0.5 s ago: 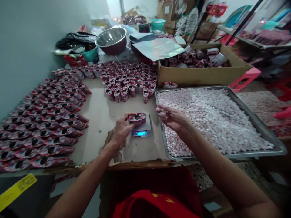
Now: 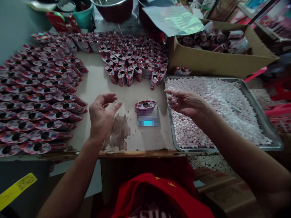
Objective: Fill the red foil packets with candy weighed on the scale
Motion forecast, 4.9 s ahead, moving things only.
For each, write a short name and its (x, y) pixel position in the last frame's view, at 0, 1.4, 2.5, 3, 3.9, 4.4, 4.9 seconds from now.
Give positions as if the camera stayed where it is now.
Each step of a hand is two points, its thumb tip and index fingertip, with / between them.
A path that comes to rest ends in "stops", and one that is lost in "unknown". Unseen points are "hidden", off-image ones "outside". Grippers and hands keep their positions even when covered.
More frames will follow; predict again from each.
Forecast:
red foil packet: (130, 76) (105, 81) (148, 107) (148, 107) (150, 106) (198, 86) (188, 90)
left hand: (122, 102)/(117, 95) (106, 88)/(107, 82) (111, 101)/(109, 89) (139, 113)/(137, 94) (152, 107)/(152, 100) (200, 96)/(203, 96) (186, 94)/(191, 94)
right hand: (170, 94)/(166, 91) (143, 78)/(141, 82) (166, 92)/(171, 96) (167, 96)/(168, 93) (176, 91)/(174, 89) (191, 94)/(197, 94) unknown

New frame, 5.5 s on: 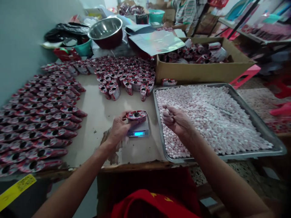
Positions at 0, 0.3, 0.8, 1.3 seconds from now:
handful of pale pink candies: (166, 114) (151, 114) (145, 112) (140, 116)
left hand: (139, 120)/(135, 113) (129, 123)/(123, 111) (105, 122)/(98, 110) (108, 124)/(103, 114)
right hand: (163, 106)/(163, 107) (146, 108)/(144, 108) (140, 107)/(138, 107) (131, 111)/(134, 115)

